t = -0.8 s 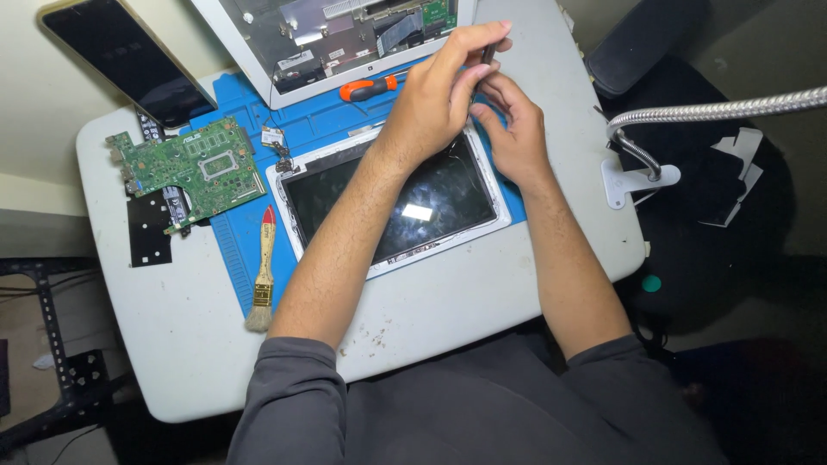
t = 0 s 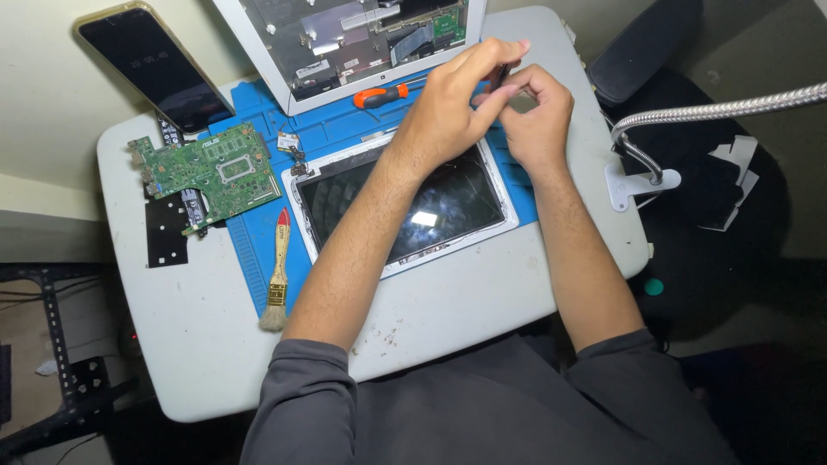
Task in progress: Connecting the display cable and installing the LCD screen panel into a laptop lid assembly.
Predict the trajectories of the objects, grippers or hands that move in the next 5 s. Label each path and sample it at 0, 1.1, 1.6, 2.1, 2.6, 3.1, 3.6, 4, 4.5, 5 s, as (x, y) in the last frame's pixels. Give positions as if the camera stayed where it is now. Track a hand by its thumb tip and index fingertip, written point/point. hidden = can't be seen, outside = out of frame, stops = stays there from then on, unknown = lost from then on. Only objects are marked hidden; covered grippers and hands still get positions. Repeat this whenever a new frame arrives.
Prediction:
black precision screwdriver with blue cap: (495, 80) (512, 77) (455, 104) (399, 132) (344, 159) (316, 193) (312, 194) (273, 201) (310, 273) (323, 278)
left hand: (513, 85)/(525, 50) (523, 80)/(530, 60) (506, 68)/(511, 55) (505, 70)/(517, 41) (338, 153)/(290, 135) (291, 187)/(241, 182) (285, 187)/(234, 183) (240, 206)/(186, 213) (275, 287)/(205, 303) (300, 291)/(227, 318)
right hand: (493, 95)/(502, 99) (506, 87)/(518, 99) (500, 85)/(508, 117) (512, 101)/(518, 70) (520, 145)/(519, 144) (518, 150)/(521, 151) (520, 139)/(523, 143) (506, 159)/(526, 151) (439, 236)/(453, 221) (438, 233)/(456, 224)

